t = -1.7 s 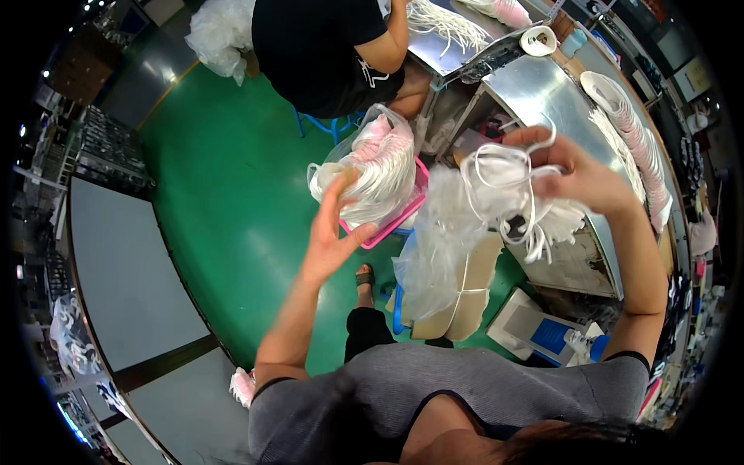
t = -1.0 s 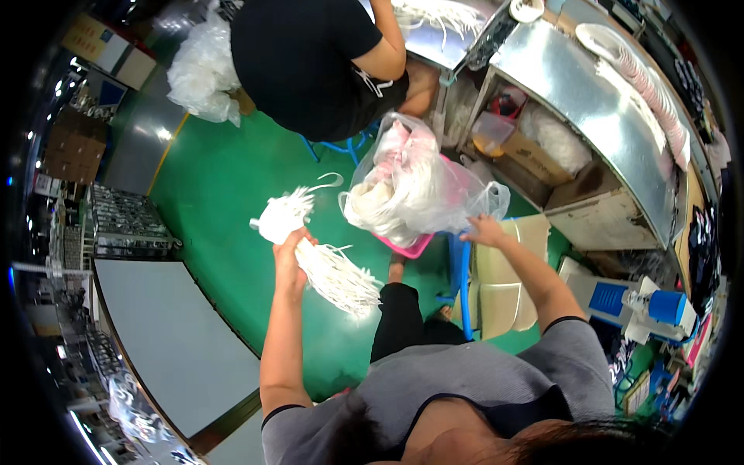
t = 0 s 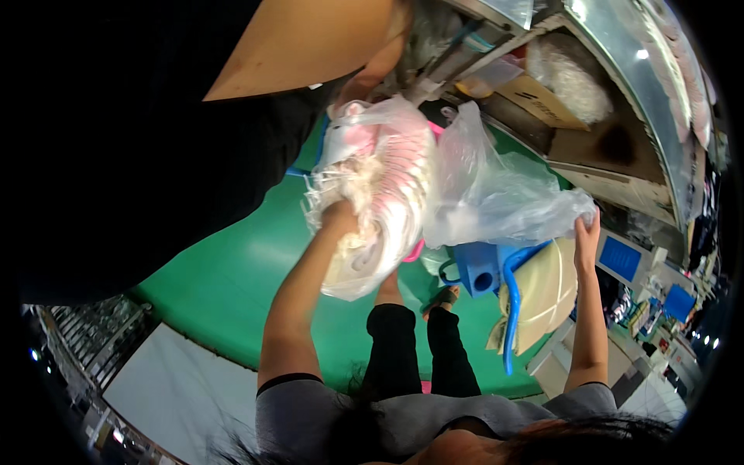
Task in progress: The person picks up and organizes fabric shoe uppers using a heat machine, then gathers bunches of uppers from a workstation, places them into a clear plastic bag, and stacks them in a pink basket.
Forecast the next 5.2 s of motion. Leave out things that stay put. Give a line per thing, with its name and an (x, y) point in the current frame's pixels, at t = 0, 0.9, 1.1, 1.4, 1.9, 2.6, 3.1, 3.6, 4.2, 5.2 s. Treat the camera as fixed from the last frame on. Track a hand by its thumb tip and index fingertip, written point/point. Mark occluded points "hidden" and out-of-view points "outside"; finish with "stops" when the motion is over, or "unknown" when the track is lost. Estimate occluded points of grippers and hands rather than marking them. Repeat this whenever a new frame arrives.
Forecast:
bundle of white shoelaces: (346, 200) (375, 218) (385, 220) (377, 209) (375, 215) (346, 201) stops
clear plastic bag: (494, 195) (470, 181) (479, 184) (480, 187) (466, 192) (472, 271) (556, 344) (616, 335) (605, 268) (546, 37)
left hand: (355, 224)/(347, 213) (334, 204)/(349, 208) (360, 196)/(357, 187) (399, 228)/(402, 208) (362, 196)/(353, 177) (426, 260)/(428, 235) (552, 335)/(555, 317) (597, 350)/(593, 326) (574, 265)/(576, 250) (562, 238)/(560, 226)
right hand: (571, 218)/(574, 203) (397, 225)/(387, 206) (400, 224)/(389, 206) (417, 213)/(410, 189) (408, 211)/(399, 191) (485, 268)/(478, 245) (568, 342)/(547, 325) (616, 307)/(609, 302) (626, 284)/(627, 250) (541, 12)/(547, 9)

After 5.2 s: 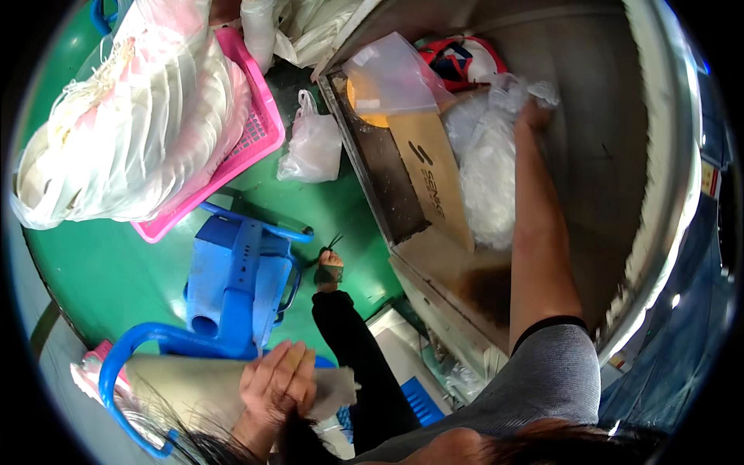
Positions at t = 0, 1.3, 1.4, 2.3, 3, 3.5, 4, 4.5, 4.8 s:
clear plastic bag: (511, 99) (458, 57) (458, 57) (458, 57) hidden hidden hidden hidden hidden
large clear plastic bag: hidden hidden hidden (387, 346) hidden outside outside hidden (151, 462)
left hand: (301, 370)/(306, 351) (317, 387)/(325, 370) (316, 383)/(325, 366) (296, 361)/(240, 300) unknown
right hand: (529, 89)/(538, 93) (470, 59)/(479, 66) (470, 62)/(478, 64) (430, 400)/(436, 397) unknown

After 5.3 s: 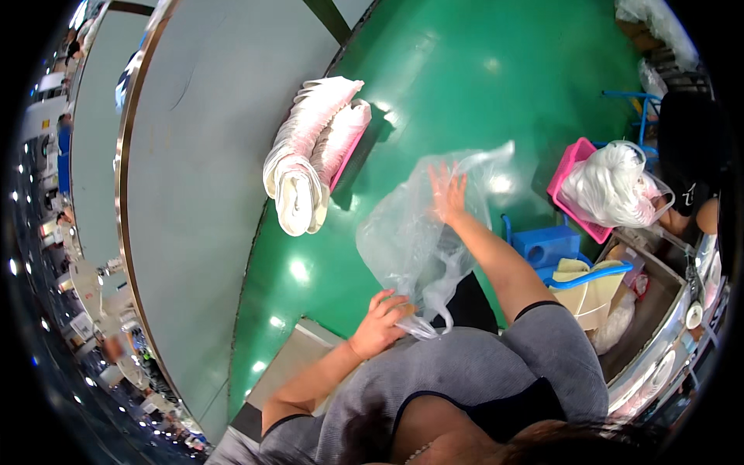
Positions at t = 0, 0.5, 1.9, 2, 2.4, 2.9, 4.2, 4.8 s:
large clear plastic bag: (416, 232) (396, 183) (447, 151) (443, 142) (447, 157) (440, 162) (419, 146) (416, 130)
left hand: (404, 333)/(408, 326) (340, 247)/(347, 232) (412, 148)/(427, 143) (420, 150)/(437, 145) (436, 155)/(443, 144) (423, 167)/(425, 161) (425, 173)/(426, 163) (418, 146)/(417, 136)
right hand: (431, 206)/(436, 167) (435, 182)/(430, 171) (495, 148)/(487, 132) (454, 147)/(447, 133) (441, 170)/(436, 163) (444, 161)/(437, 152) (429, 129)/(433, 119) (437, 147)/(428, 133)

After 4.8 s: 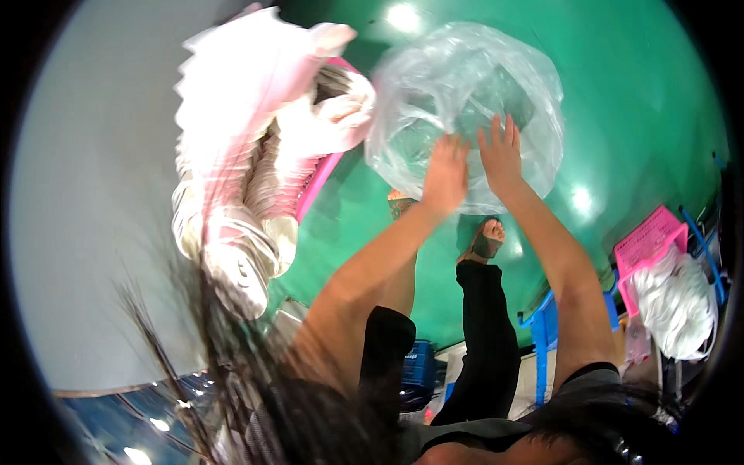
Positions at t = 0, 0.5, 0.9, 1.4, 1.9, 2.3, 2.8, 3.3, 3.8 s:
large clear plastic bag: (465, 116) (472, 111) (473, 135) stops
stack of white and pink shoe uppers: (221, 209) (221, 209) (213, 210) (226, 203) (236, 212) (235, 203) (228, 207) (217, 205) (223, 203)
left hand: (465, 166)/(468, 143) (309, 280)/(299, 265) (203, 225)/(228, 205) (229, 216)/(240, 207) (234, 252)/(245, 241) (222, 216)/(235, 202) (223, 207)/(222, 207) (211, 209)/(218, 205) (207, 206)/(219, 201)
right hand: (497, 160)/(487, 128) (478, 181)/(476, 146) (208, 165)/(183, 142) (199, 158)/(190, 128) (221, 144)/(209, 110) (220, 145)/(210, 113) (219, 147)/(210, 121) (214, 149)/(192, 121) (214, 144)/(216, 116)

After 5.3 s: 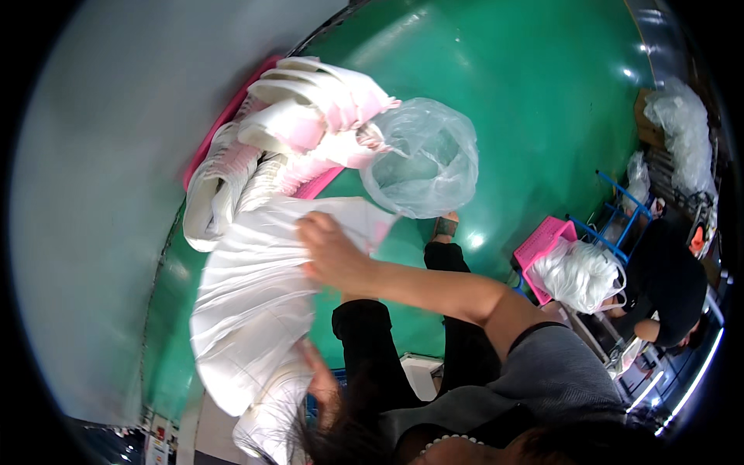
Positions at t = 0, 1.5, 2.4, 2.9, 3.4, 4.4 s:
large clear plastic bag: (421, 157) (421, 157) (421, 157) (421, 157) (458, 124) (446, 129)
stack of white and pink shoe uppers: (262, 308) (437, 159) (452, 155) (470, 158) (469, 153) (480, 147)
left hand: (306, 336)/(286, 329) (448, 175)/(440, 166) (244, 147)/(248, 142) (437, 159)/(432, 145) (401, 124)/(406, 117) (405, 168)/(406, 165)
right hand: (309, 268)/(302, 238) (439, 124)/(432, 117) (422, 138)/(418, 122) (441, 160)/(457, 131) (450, 151)/(456, 127) (468, 137)/(466, 118)

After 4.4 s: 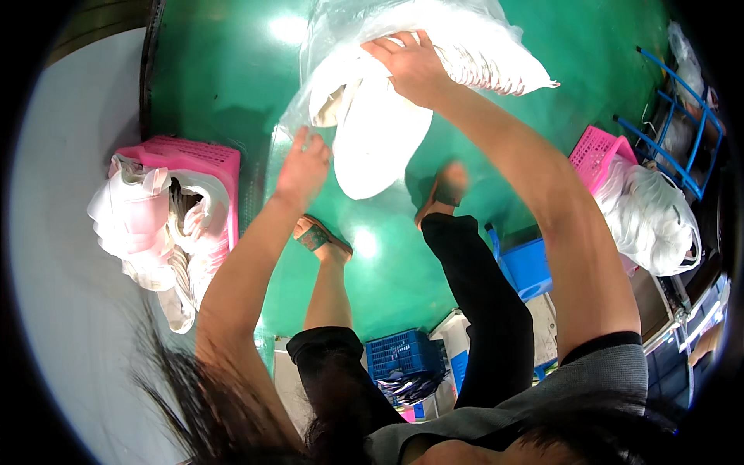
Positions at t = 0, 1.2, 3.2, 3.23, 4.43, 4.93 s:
large clear plastic bag: (372, 58) (363, 131) (390, 182) (392, 182) (398, 173) (398, 173)
stack of white and pink shoe uppers: (407, 81) (361, 71) (374, 160) stops
short stack of white and pink shoe uppers: (130, 215) (130, 215) (130, 215) (130, 215) (207, 358) (231, 383)
left hand: (311, 166)/(315, 158) (332, 312)/(334, 304) (440, 243)/(440, 227) (434, 255)/(433, 240) (218, 365)/(216, 352) (228, 378)/(224, 374)
right hand: (391, 66)/(365, 41) (359, 53)/(362, 12) (463, 272)/(474, 232) (459, 277)/(469, 237) (194, 342)/(177, 306) (198, 338)/(200, 331)

